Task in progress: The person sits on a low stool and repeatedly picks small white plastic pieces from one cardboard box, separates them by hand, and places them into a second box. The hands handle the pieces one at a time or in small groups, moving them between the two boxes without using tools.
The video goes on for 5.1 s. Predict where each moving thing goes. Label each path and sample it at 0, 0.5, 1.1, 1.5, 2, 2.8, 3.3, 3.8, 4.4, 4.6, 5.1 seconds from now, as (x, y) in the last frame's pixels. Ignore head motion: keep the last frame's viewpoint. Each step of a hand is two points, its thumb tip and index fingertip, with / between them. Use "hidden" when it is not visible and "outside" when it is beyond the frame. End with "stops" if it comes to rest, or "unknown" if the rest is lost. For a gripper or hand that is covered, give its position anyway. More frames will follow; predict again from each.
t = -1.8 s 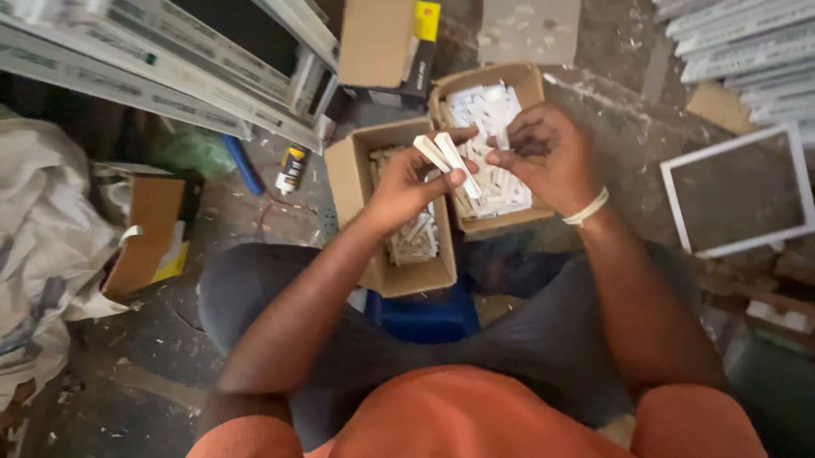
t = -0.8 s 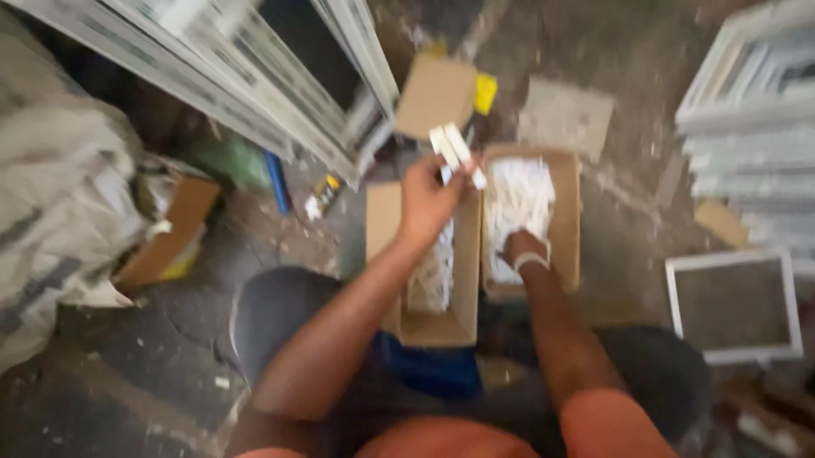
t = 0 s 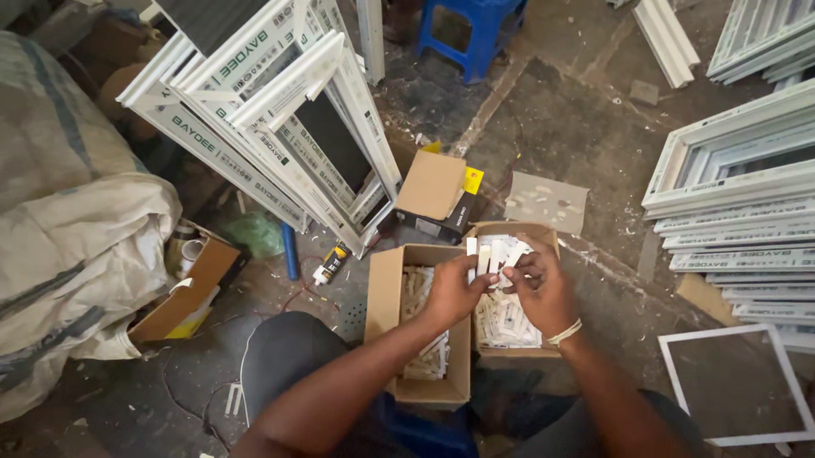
cream plastic strip: (483, 261) (475, 255) (483, 258) (515, 290) (510, 285) (498, 277) (514, 283) (456, 208) (465, 225) (463, 219) (466, 211)
white plastic strip: (494, 257) (493, 255) (495, 263) (499, 272) (504, 272) hidden hidden hidden hidden hidden hidden
white plastic strip: (513, 258) (522, 254) (507, 256) (518, 271) (519, 270) (540, 261) (539, 266) hidden hidden hidden hidden
left hand: (495, 278)/(490, 267) (492, 278)/(489, 263) (481, 286)/(493, 247) (488, 303)/(509, 261) (489, 303)/(511, 260) (509, 290)/(507, 275) (508, 294)/(506, 278) (456, 225)/(472, 227) (484, 238)/(482, 225) (484, 235)/(481, 216) (487, 235)/(486, 215)
right hand: (507, 271)/(520, 234) (511, 270)/(535, 240) (502, 279)/(516, 243) (510, 289)/(525, 255) (512, 291)/(524, 252) (533, 269)/(531, 256) (531, 274)/(531, 261) (495, 299)/(500, 263) (513, 344)/(504, 324) (499, 346)/(491, 332) (482, 315)/(486, 309)

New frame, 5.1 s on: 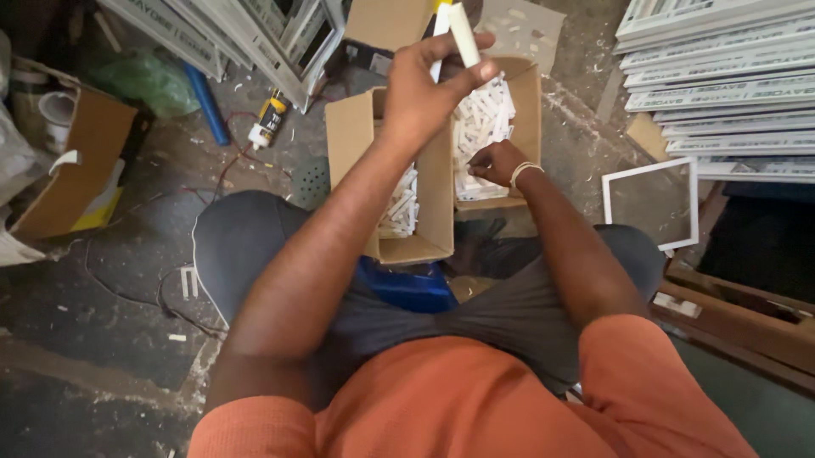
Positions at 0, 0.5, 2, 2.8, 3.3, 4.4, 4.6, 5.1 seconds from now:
cream plastic strip: (463, 36) (474, 92) (468, 108) (476, 110) (470, 82) hidden hidden hidden
white plastic strip: hidden (536, 89) (490, 124) (500, 127) (525, 121) hidden hidden hidden
left hand: (491, 71)/(489, 43) (480, 129)/(493, 98) (470, 147)/(483, 124) (488, 159)/(494, 122) (483, 131)/(492, 92) (477, 105)/(494, 60) (481, 106)/(488, 78) (460, 99)/(465, 76)
right hand: (457, 170)/(460, 163) (534, 105)/(560, 53) (491, 143)/(507, 99) (519, 119)/(511, 108) (545, 121)/(543, 101) (441, 192)/(445, 173) (460, 207)/(452, 175) (482, 150)/(475, 132)

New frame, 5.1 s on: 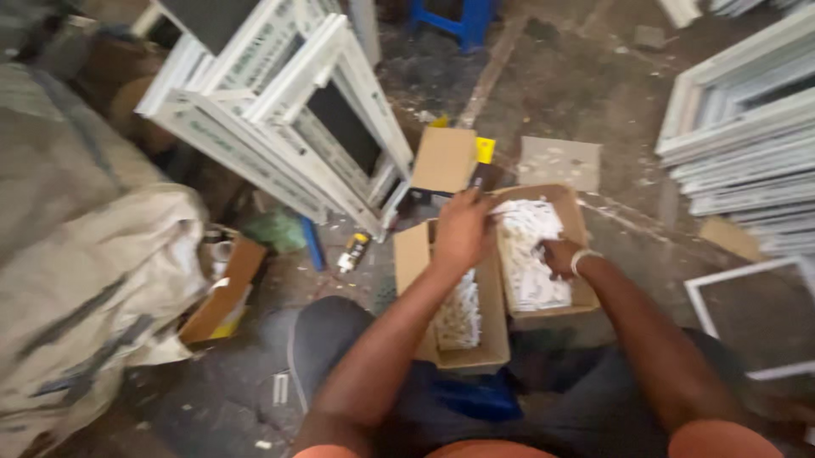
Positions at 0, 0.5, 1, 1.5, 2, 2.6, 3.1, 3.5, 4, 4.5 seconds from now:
white plastic strip: hidden (516, 238) (501, 226) (522, 233) (486, 200) (475, 184) (481, 190) (477, 191) (495, 201) (475, 221)
white plastic strip: hidden (548, 222) (546, 228) (543, 222) (492, 205) (482, 193) (489, 194) (484, 195) (507, 207) (503, 219)
left hand: (496, 220)/(497, 203) (523, 252)/(509, 250) (507, 224)/(511, 228) (525, 248)/(521, 240) (493, 224)/(487, 216) (487, 200)/(481, 204) (494, 207)/(483, 207) (488, 207)/(479, 206) (510, 228)/(510, 221) (504, 234)/(490, 231)
right hand: (534, 261)/(526, 246) (542, 224)/(540, 201) (553, 220)/(558, 201) (544, 228)/(549, 204) (542, 246)/(538, 229) (538, 245)/(528, 240) (522, 246)/(522, 241) (514, 245)/(518, 233) (577, 216)/(579, 192) (540, 227)/(544, 220)

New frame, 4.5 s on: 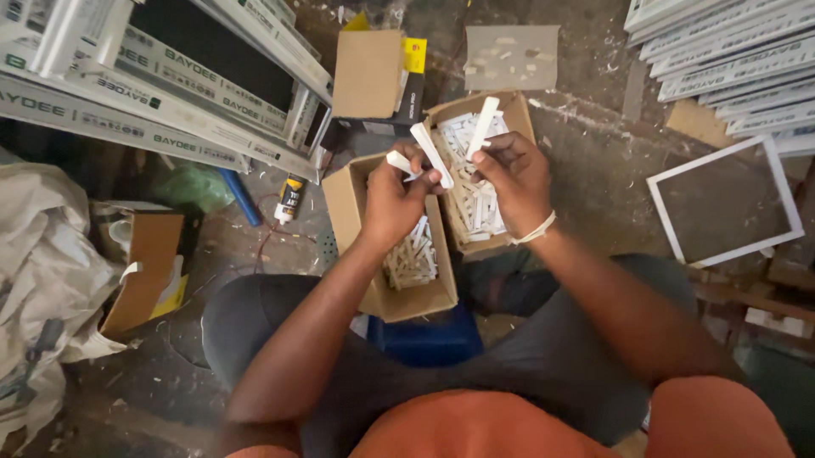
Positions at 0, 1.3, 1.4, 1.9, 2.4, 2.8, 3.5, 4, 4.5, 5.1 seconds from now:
white plastic strip: (400, 162) (431, 203) (429, 205) (434, 219) (449, 228) (343, 138) (389, 127) (401, 128) (397, 122) (428, 146)
white plastic strip: (432, 155) (449, 171) (448, 172) (462, 186) (465, 197) hidden hidden hidden hidden hidden
white plastic strip: (483, 129) (454, 165) (452, 166) (472, 180) (474, 188) hidden hidden hidden hidden hidden
left hand: (436, 171)/(418, 172) (432, 199)/(445, 158) (435, 198)/(445, 163) (464, 202)/(460, 176) (473, 207)/(467, 190) (368, 135)/(371, 121) (408, 131)/(399, 112) (422, 132)/(409, 115) (417, 125)/(406, 112) (437, 160)/(442, 138)
right hand: (476, 158)/(482, 148) (454, 199)/(462, 156) (454, 202)/(460, 158) (479, 187)/(475, 151) (480, 181)/(479, 174) (465, 191)/(473, 184) (495, 192)/(500, 182) (470, 215)/(499, 201) (458, 210)/(476, 217) (478, 164)/(484, 154)

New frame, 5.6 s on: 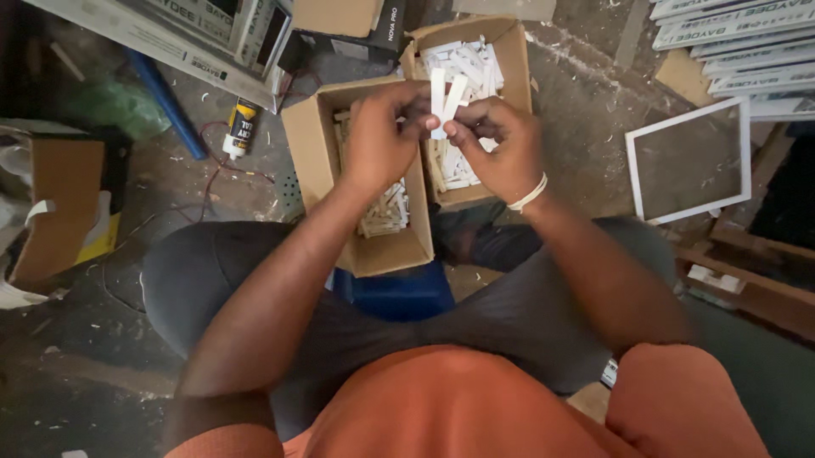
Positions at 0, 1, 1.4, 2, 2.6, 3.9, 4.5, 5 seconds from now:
white plastic strip: (438, 102) (448, 107) (462, 143) (451, 124) hidden hidden hidden hidden
white plastic strip: (453, 100) (452, 103) (470, 133) (465, 111) hidden hidden hidden hidden
white plastic strip: hidden hidden hidden hidden hidden (448, 75) (451, 85) (485, 59)
white plastic strip: hidden hidden hidden hidden hidden hidden (441, 147) (420, 97)
left hand: (431, 122)/(433, 96) (450, 131)/(453, 109) (463, 162)/(458, 148) (440, 151)/(450, 126) (384, 144)/(369, 110) (496, 126)/(472, 99) (443, 106)/(445, 113) (423, 113)/(423, 96)
right hand: (451, 125)/(459, 118) (456, 144)/(463, 130) (478, 132)/(477, 118) (485, 94)/(485, 91) (470, 134)/(476, 119) (463, 111)/(466, 111) (450, 125)/(450, 119) (475, 88)/(474, 75)

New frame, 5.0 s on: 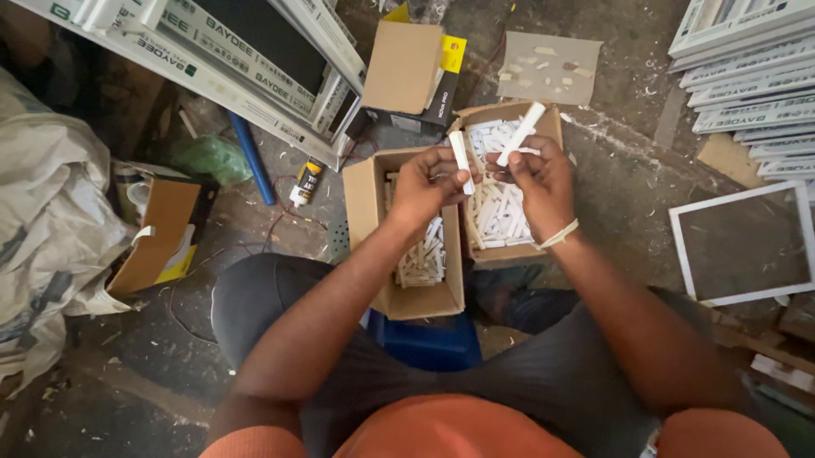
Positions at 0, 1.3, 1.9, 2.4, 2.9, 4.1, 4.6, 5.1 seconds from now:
white plastic strip: (521, 134) (491, 145) (505, 149) (521, 149) (503, 135) hidden hidden hidden
white plastic strip: (462, 163) (484, 149) (498, 156) (518, 154) (501, 139) hidden hidden hidden
left hand: (464, 176)/(465, 162) (486, 165)/(481, 139) (498, 179)/(495, 143) (506, 179)/(506, 148) (499, 157)/(494, 139) (490, 185)/(503, 164) (493, 157)/(491, 137) (472, 145)/(472, 121)
right hand: (511, 157)/(511, 147) (491, 175)/(496, 162) (502, 181)/(503, 170) (516, 175)/(521, 169) (503, 173)/(498, 156) (525, 152)/(525, 145) (546, 135)/(546, 135) (531, 143)/(527, 141)

